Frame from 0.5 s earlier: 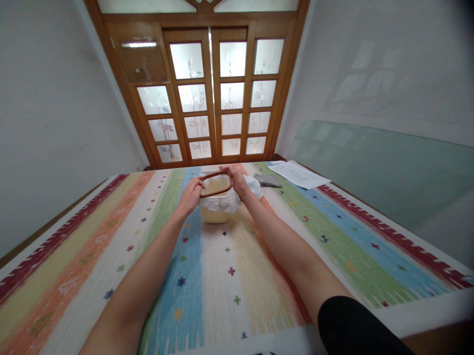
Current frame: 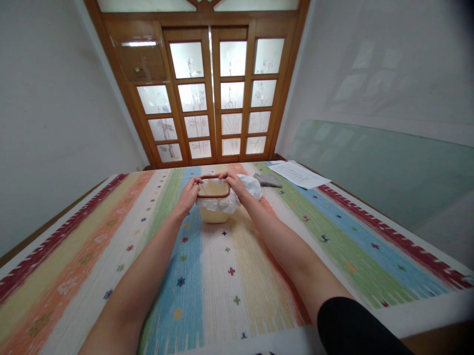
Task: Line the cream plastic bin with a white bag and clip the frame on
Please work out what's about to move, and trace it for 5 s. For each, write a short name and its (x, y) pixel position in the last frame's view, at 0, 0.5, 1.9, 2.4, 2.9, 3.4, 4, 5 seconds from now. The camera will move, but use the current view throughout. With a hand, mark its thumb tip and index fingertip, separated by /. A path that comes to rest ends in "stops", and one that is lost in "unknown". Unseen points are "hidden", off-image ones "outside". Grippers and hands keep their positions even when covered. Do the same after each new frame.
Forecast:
left hand: (199, 188)/(203, 184) (198, 190)/(201, 187) (200, 189)/(206, 182) (198, 188)/(203, 180) (197, 181)/(203, 178) (199, 185)/(203, 180) (199, 183)/(203, 182) (191, 180)/(199, 181)
right hand: (225, 181)/(221, 180) (225, 179)/(220, 181) (226, 181)/(221, 182) (224, 180)/(218, 182) (228, 178)/(222, 179) (227, 179)/(226, 178) (225, 179)/(221, 182) (226, 184)/(230, 185)

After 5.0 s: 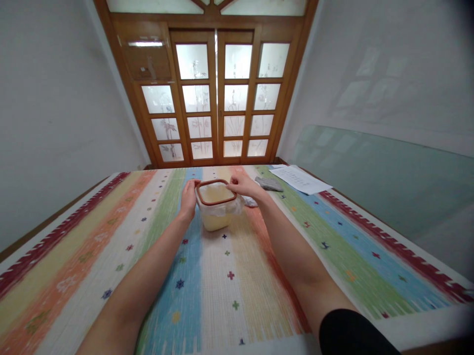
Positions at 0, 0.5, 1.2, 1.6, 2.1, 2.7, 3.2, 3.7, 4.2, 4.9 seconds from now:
brown rectangular clip frame: (216, 192) (226, 181) (220, 189) stops
white bin liner bag: (220, 208) (224, 208) (223, 209) (223, 209) (223, 209) (224, 209) (224, 208) (224, 208) (224, 207) (232, 207)
left hand: (194, 181)/(201, 182) (202, 184)/(209, 183) (203, 183)/(205, 173) (203, 188)/(206, 184) (205, 190)/(205, 182) (203, 191)/(207, 184) (205, 192)/(207, 183) (205, 191)/(207, 183) (204, 182)/(204, 178) (231, 203)/(223, 208)
right hand: (228, 186)/(232, 187) (235, 169)/(234, 172) (227, 173)/(225, 172) (233, 180)/(227, 180) (229, 177)/(225, 179) stops

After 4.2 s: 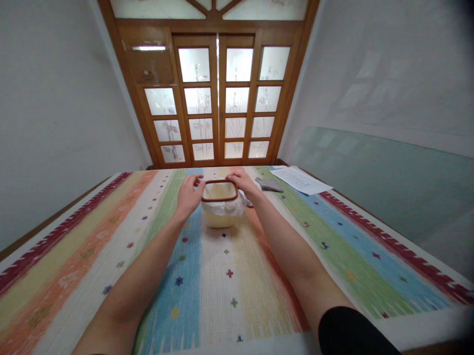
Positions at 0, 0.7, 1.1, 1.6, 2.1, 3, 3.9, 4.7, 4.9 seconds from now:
brown rectangular clip frame: (219, 190) (220, 191) (219, 191) (217, 191) (217, 191) (208, 186) stops
cream plastic bin: (220, 209) (220, 211) (221, 211) (219, 211) (219, 211) (212, 206) (212, 208) (209, 203) (209, 204)
white bin liner bag: (224, 207) (232, 206) (234, 205) (236, 205) (236, 205) (218, 203) (220, 205) (214, 201) (215, 201)
left hand: (204, 181)/(205, 177) (231, 203)/(222, 208) (233, 202)/(224, 204) (233, 203)/(228, 205) (234, 204)/(229, 206) (216, 189)/(213, 193) (219, 195)/(217, 200) (213, 191)/(210, 196) (213, 192)/(208, 196)
right hand: (228, 177)/(226, 179) (227, 180)/(225, 182) (227, 179)/(224, 184) (228, 183)/(226, 184) (229, 183)/(226, 185) (220, 184)/(221, 188) (223, 197)/(218, 198) (214, 191)/(213, 193) (215, 192)/(215, 193)

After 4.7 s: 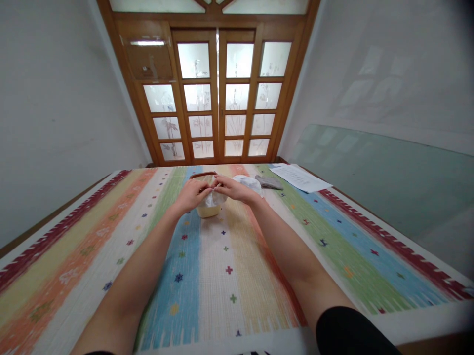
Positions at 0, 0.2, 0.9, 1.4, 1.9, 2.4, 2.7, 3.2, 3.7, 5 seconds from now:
brown rectangular clip frame: (206, 182) (206, 183) (208, 182) (207, 183) (205, 185) (204, 185) (206, 184) (211, 187) (210, 188) (224, 195)
cream plastic bin: (209, 201) (209, 202) (210, 202) (209, 201) (207, 204) (206, 203) (208, 202) (211, 205) (211, 205) (222, 206)
white bin liner bag: (214, 199) (214, 200) (215, 201) (213, 201) (209, 205) (209, 203) (211, 201) (214, 203) (214, 204) (226, 213)
left hand: (213, 189)/(210, 194) (213, 190)/(208, 194) (214, 191)/(210, 194) (215, 191)/(210, 194) (196, 183)/(200, 180) (192, 185)/(199, 182) (194, 184)/(200, 186) (197, 183)/(200, 179) (198, 188)/(205, 180) (207, 180)/(217, 180)
right hand: (214, 189)/(213, 191) (214, 190)/(214, 191) (217, 193)/(213, 193) (214, 193)/(214, 193) (212, 189)/(213, 193) (216, 184)/(214, 190) (220, 180)/(213, 181) (214, 180)/(212, 174) (208, 193)/(207, 181) (223, 182)/(223, 182)

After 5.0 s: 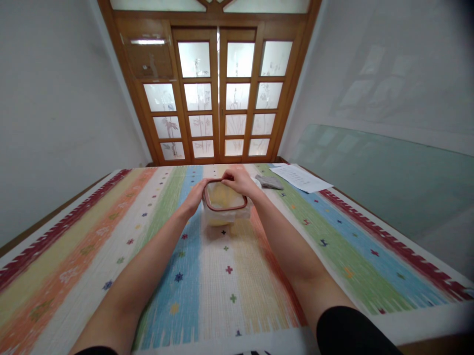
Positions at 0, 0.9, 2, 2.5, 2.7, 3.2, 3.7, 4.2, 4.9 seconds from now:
white bin liner bag: (226, 212) (221, 203) (221, 202) stops
left hand: (207, 179)/(217, 179) (213, 182)/(209, 186) (209, 181)/(205, 186) stops
right hand: (223, 182)/(223, 182) (213, 184)/(221, 184) (224, 170)/(227, 182) stops

